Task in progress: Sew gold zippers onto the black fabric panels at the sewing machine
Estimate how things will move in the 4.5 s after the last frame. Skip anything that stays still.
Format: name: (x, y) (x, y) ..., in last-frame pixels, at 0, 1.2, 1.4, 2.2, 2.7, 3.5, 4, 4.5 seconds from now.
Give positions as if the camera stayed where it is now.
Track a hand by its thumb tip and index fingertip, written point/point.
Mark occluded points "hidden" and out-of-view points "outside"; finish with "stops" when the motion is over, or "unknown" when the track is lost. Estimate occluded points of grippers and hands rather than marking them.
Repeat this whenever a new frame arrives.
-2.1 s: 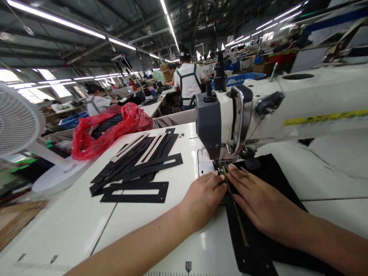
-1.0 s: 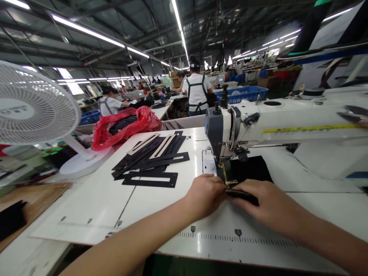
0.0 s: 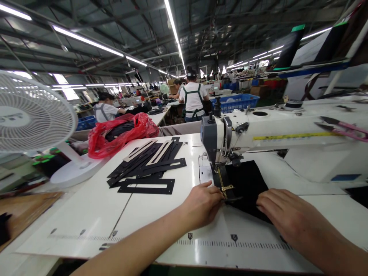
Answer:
black fabric panel with gold zipper and trim: (241, 186) (242, 189) (244, 189) (239, 186) (239, 181) (241, 183) (242, 179) (242, 178)
left hand: (220, 203)/(226, 204) (224, 203)/(225, 192) (223, 204)/(222, 195) (219, 192)/(221, 189) (218, 183)/(221, 184) (216, 187)/(224, 180) (216, 193)/(223, 191) (218, 192)/(223, 191)
right hand: (263, 204)/(256, 208) (238, 197)/(226, 191) (230, 192)/(222, 179) (228, 182)/(220, 173) (226, 174)/(219, 171) (224, 168)/(226, 173) (233, 193)/(223, 183) (235, 191)/(222, 183)

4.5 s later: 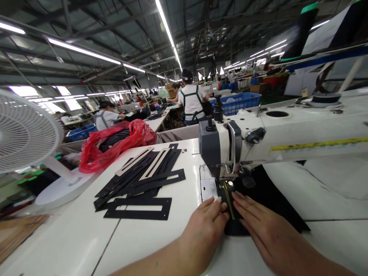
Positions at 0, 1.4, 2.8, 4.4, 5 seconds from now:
black fabric panel with gold zipper and trim: (256, 198) (244, 184) (245, 182) (276, 202) (275, 217)
left hand: (225, 219)/(233, 217) (214, 199)/(224, 197) (219, 193)/(221, 196) (218, 217)/(232, 230) (296, 273)/(293, 233)
right hand: (249, 218)/(230, 205) (232, 192)/(231, 192) (233, 186)/(230, 186) unknown

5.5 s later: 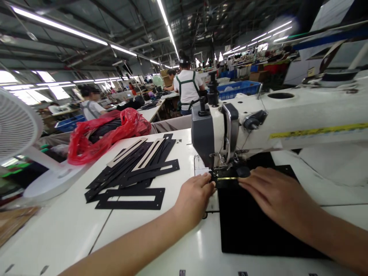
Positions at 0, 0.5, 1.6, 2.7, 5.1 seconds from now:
black fabric panel with gold zipper and trim: (262, 211) (261, 210) (261, 203) (259, 201) hidden
black slotted trim strip: (131, 199) (131, 199) (131, 199) (131, 199) (149, 207)
left hand: (214, 188)/(216, 186) (215, 188)/(219, 187) (215, 183)/(218, 186) (214, 182)/(217, 185) (161, 247)/(165, 222)
right hand: (247, 175)/(242, 177) (230, 182)/(219, 179) (229, 178)/(222, 181) (226, 182)/(221, 172) unknown

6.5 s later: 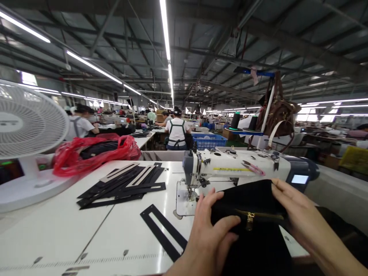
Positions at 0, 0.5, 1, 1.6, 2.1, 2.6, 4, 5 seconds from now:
black fabric panel with gold zipper: (253, 226) (246, 240) (268, 251) (228, 230) (228, 236) (226, 229) (216, 221) (217, 227)
black slotted trim strip: (164, 232) (164, 232) (164, 232) (164, 232) (164, 232) (164, 232) (199, 219) (198, 221)
left hand: (226, 229)/(237, 219) (215, 217)/(222, 226) (223, 231)/(229, 226) (203, 237)/(205, 215) (217, 255)/(208, 204) (211, 252)/(204, 201) (192, 215)/(196, 211) (189, 220)/(195, 210)
right hand: (268, 184)/(258, 179) (265, 212)/(259, 209) (280, 227)/(265, 215) (212, 260)/(211, 233) (234, 210)/(237, 215) (208, 224)/(204, 206) (205, 219)/(196, 203) (203, 225)/(193, 206)

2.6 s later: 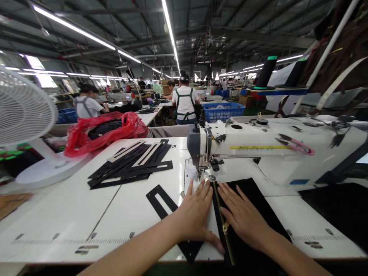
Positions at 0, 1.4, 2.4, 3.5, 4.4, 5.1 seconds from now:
black fabric panel with gold zipper: (244, 222) (231, 211) (232, 215) (225, 194) (223, 187) (222, 187)
black slotted trim strip: (167, 211) (209, 209) (210, 207) (204, 192) (202, 186) (202, 186)
left hand: (225, 248)/(216, 186) (201, 201)/(207, 195) (198, 205)/(205, 194) (199, 186)/(204, 182) stops
right hand: (221, 209)/(216, 189) (217, 204)/(206, 186) (215, 210)/(203, 189) (214, 193)/(203, 178) (214, 192)/(203, 176) (213, 193)/(202, 179)

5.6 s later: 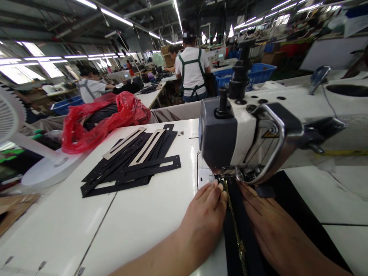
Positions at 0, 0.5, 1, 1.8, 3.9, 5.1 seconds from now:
black fabric panel with gold zipper: (276, 224) (274, 225) (285, 238) (284, 229) (260, 194) (254, 185)
black slotted trim strip: (237, 230) (238, 230) (236, 228) (238, 231) (230, 193) (231, 182)
left hand: (226, 203)/(231, 194) (225, 197)/(230, 190) (223, 225)/(231, 214) (229, 224)/(234, 212) (223, 207)/(230, 196) (223, 195)/(227, 195)
right hand: (249, 215)/(229, 190) (245, 205)/(228, 185) (262, 266)/(238, 232) (266, 265)/(238, 227) (245, 189)/(234, 184) (245, 188)/(237, 193)

